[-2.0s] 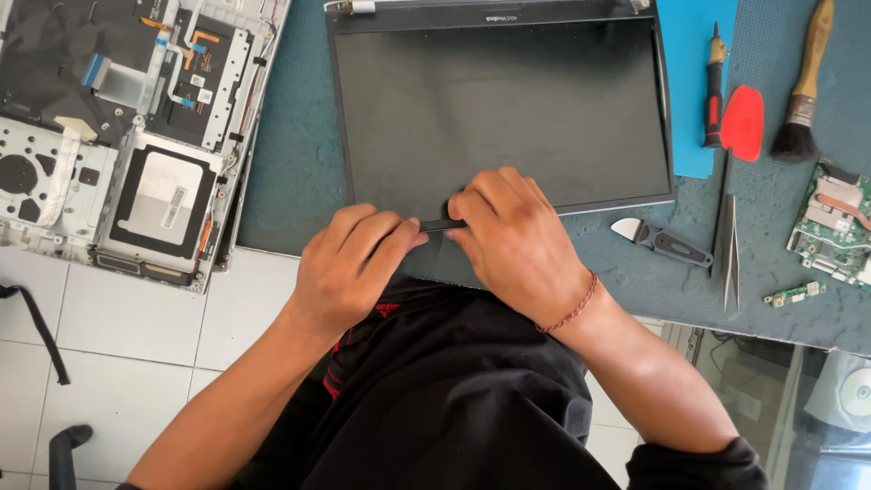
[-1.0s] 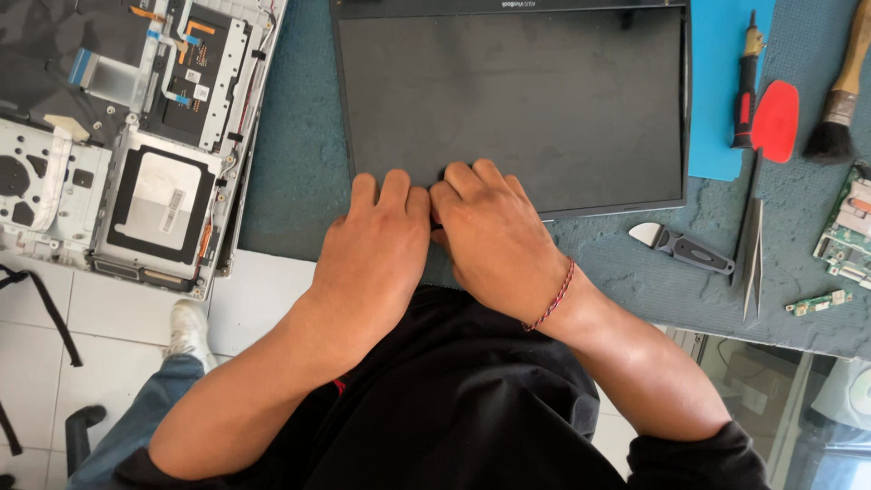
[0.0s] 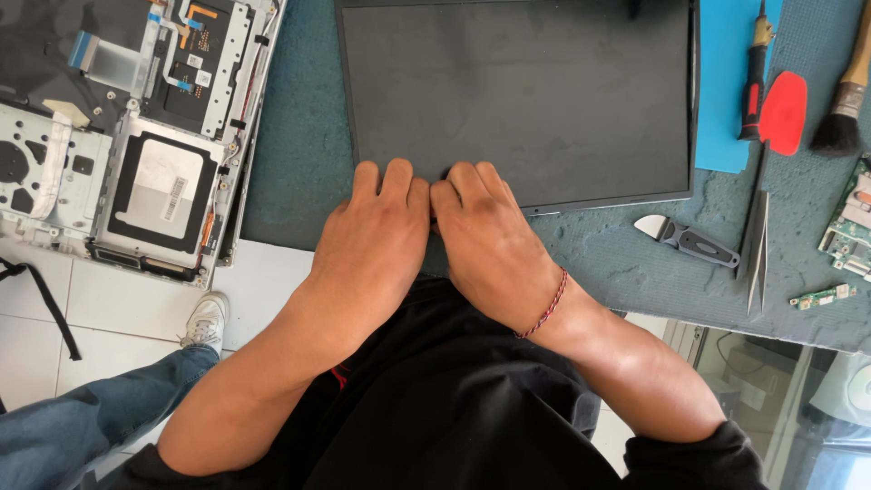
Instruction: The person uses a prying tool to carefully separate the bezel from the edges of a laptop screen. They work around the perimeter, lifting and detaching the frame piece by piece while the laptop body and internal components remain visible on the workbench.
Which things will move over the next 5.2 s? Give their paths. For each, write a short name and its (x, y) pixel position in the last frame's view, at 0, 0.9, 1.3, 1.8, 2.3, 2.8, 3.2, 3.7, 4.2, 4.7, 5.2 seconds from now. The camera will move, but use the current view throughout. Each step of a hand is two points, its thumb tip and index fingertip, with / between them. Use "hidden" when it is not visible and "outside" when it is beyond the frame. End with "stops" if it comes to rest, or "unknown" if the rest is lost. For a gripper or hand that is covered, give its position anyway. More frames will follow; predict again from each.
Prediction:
laptop screen with black bezel: (520, 101) (519, 96) (521, 100) (522, 101) (529, 96) (605, 75) (623, 63) (621, 58) (610, 48) (575, 70) (519, 79)
left hand: (401, 221)/(408, 218) (403, 231)/(406, 228) (410, 221)/(405, 222) (414, 234)/(404, 226) (425, 216)/(424, 207) (449, 177)/(434, 152) (449, 155)/(431, 126) (458, 143)/(487, 151) (411, 96)/(484, 112) (434, 164)/(467, 169) (370, 183)/(418, 180)
right hand: (452, 226)/(447, 220) (440, 221)/(439, 226) (444, 225)/(450, 223) (440, 220)/(449, 223) (450, 209)/(456, 211) (551, 152)/(538, 144) (622, 123)/(597, 119) (608, 110)/(590, 113) (675, 76)/(657, 60) (664, 198)/(684, 131) (583, 191)/(590, 192)

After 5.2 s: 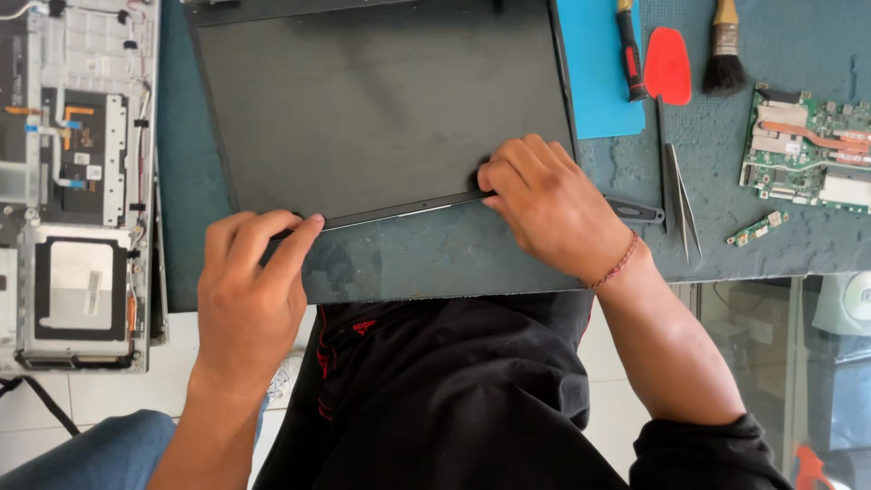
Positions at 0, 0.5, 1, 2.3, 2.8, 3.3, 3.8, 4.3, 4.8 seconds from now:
laptop screen with black bezel: (388, 102) (387, 96) (386, 96) (381, 97) (380, 99) (381, 100) (393, 101) (418, 89) (426, 78)
left hand: (273, 233)/(317, 219) (454, 220)/(447, 197) (452, 187)/(459, 203) (466, 198)/(463, 202) (463, 187)/(460, 201) (456, 195)/(460, 208) (467, 207)/(462, 204) (411, 195)/(412, 181) (295, 145)/(298, 176)
right hand: (487, 189)/(492, 189) (484, 188)/(489, 183) (490, 179)/(498, 191) (487, 186)/(496, 189) (496, 181)/(502, 192) (517, 191)/(525, 191) (518, 185)/(526, 198) (565, 151)/(556, 167) (482, 164)/(502, 104)

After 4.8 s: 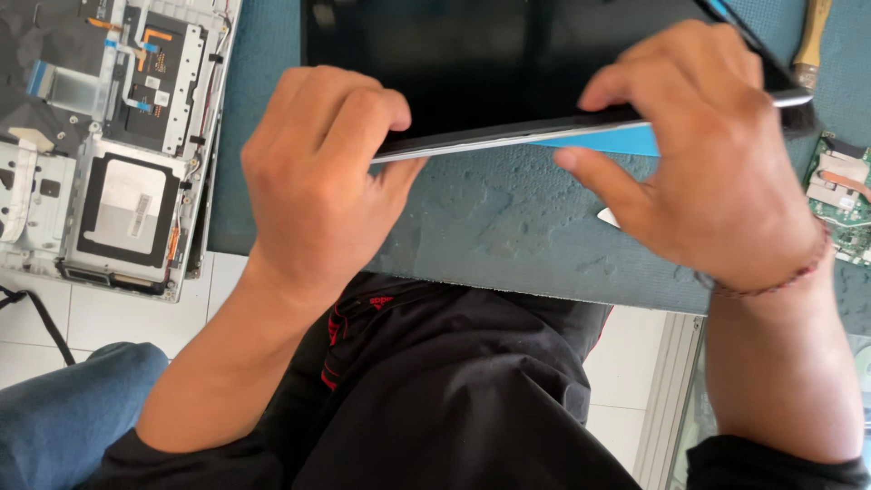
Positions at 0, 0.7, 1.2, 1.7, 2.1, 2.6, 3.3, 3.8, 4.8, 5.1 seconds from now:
laptop screen with black bezel: (531, 57) (493, 57) (478, 54) (498, 88) (505, 86) (507, 81) (503, 82) (501, 84) (497, 87) (498, 90)
left hand: (384, 101)/(389, 131) (443, 98)/(405, 135) (478, 86)/(395, 105) (448, 195)/(408, 202) (400, 221)/(387, 226) (391, 210)/(388, 221) (389, 217)/(388, 219) (371, 235)/(376, 226) (368, 235)/(371, 217) (370, 229)/(357, 226)
right hand: (557, 156)/(595, 98) (493, 155)/(502, 138) (487, 115)/(504, 120) (467, 203)/(467, 190) (467, 197)/(473, 195) (412, 216)/(413, 204) (427, 220)/(430, 212) (398, 223)/(407, 213) (412, 208)/(408, 215) (403, 217)/(417, 218)

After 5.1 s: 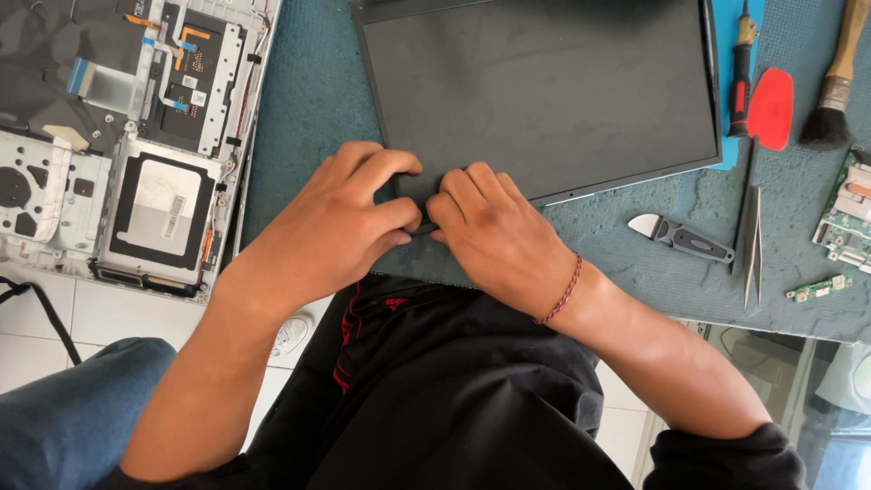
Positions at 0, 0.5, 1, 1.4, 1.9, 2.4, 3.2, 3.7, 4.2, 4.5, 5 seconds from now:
laptop screen with black bezel: (542, 95) (548, 99) (561, 101) (574, 93) (542, 130) (533, 103) (526, 120) (527, 131) (519, 131) (517, 135) (526, 137)
left hand: (406, 233)/(393, 230) (428, 234)/(431, 226) (445, 237)/(442, 198) (438, 68)/(396, 3) (397, 163)/(366, 153) (402, 204)/(368, 194) (535, 308)/(527, 268) (531, 286)/(527, 299) (511, 279)/(521, 307) (507, 277)/(519, 305) (510, 286)/(526, 307)
right hand: (436, 220)/(452, 222) (456, 227)/(479, 237) (598, 196)/(631, 175) (645, 159)/(658, 203) (643, 183)/(647, 197) (646, 127)/(656, 141) (623, 171)/(656, 89) (558, 305)/(568, 297) (561, 293)/(567, 308) (595, 304)/(567, 318) (590, 306)/(589, 317)

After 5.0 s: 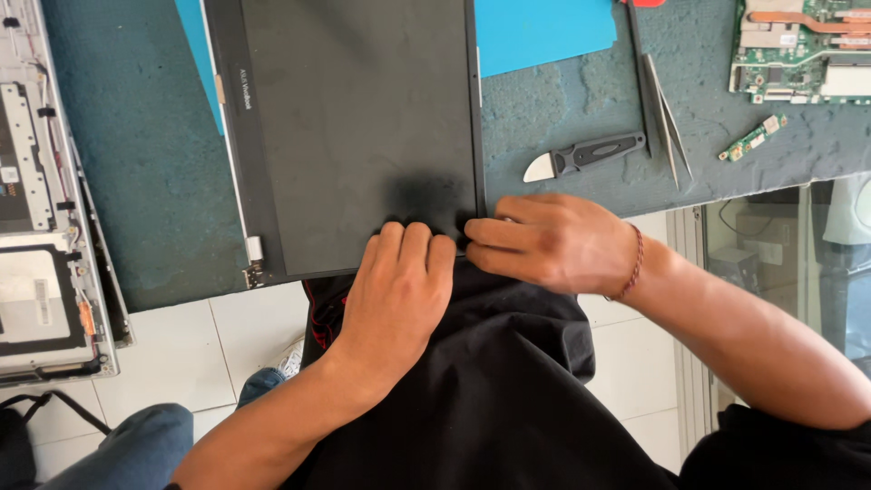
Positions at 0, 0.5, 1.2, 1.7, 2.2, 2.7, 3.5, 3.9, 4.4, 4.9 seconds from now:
laptop screen with black bezel: (351, 93) (353, 93) (349, 94) (350, 94) (344, 84) (341, 84) (338, 88) (335, 90) stops
gray-handled prying knife: (584, 155) (584, 155) (584, 155) (584, 155) (584, 155) (571, 156) (493, 164) (448, 224) hidden hidden
left hand: (410, 252)/(432, 267) (413, 240)/(427, 258) (428, 246)/(435, 263) (429, 241)/(435, 256) (424, 246)/(430, 257) (457, 253)/(430, 258) (462, 254)/(418, 261) (465, 247)/(417, 266) (442, 236)/(416, 258) (420, 234)/(406, 269)
right hand: (478, 246)/(490, 257) (461, 262)/(473, 248) (472, 248)/(488, 247) (471, 241)/(479, 248) (487, 252)/(502, 222) (565, 156)/(547, 158) (493, 174)/(483, 178) (449, 206)/(459, 221) (420, 244)/(453, 234) (422, 241)/(460, 241)

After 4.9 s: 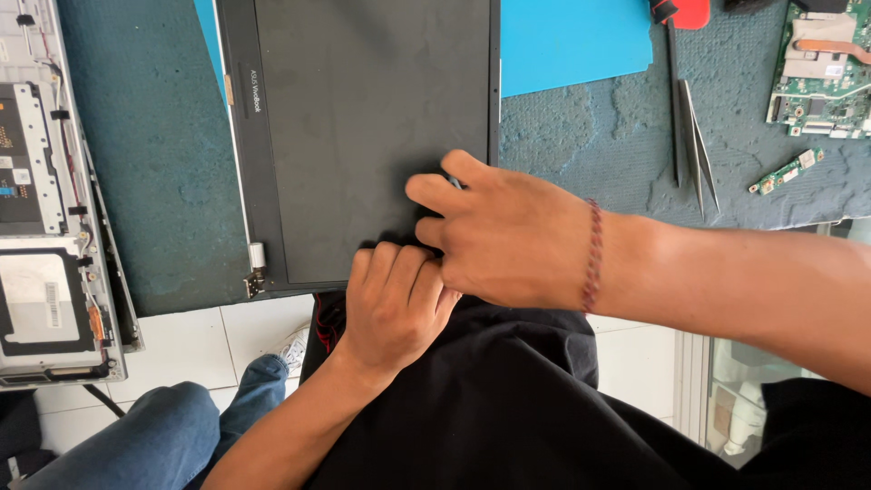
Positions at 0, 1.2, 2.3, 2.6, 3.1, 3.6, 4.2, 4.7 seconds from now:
gray-handled prying knife: hidden (474, 257) (478, 246) (468, 259) (468, 261) (468, 263) (414, 259) (394, 284)
left hand: (443, 253)/(427, 289) (421, 270)/(403, 282) (431, 277)/(402, 288) (430, 275)/(400, 287) (427, 272)/(403, 289) (423, 278)/(397, 294) (395, 276)/(360, 291) (389, 270)/(360, 286)
right hand: (444, 259)/(483, 261) (478, 260)/(516, 240) (493, 242)/(477, 242) (485, 251)/(512, 244) (514, 265)/(524, 298) (484, 262)/(512, 252) (431, 254)/(458, 243) (418, 279)/(445, 272)

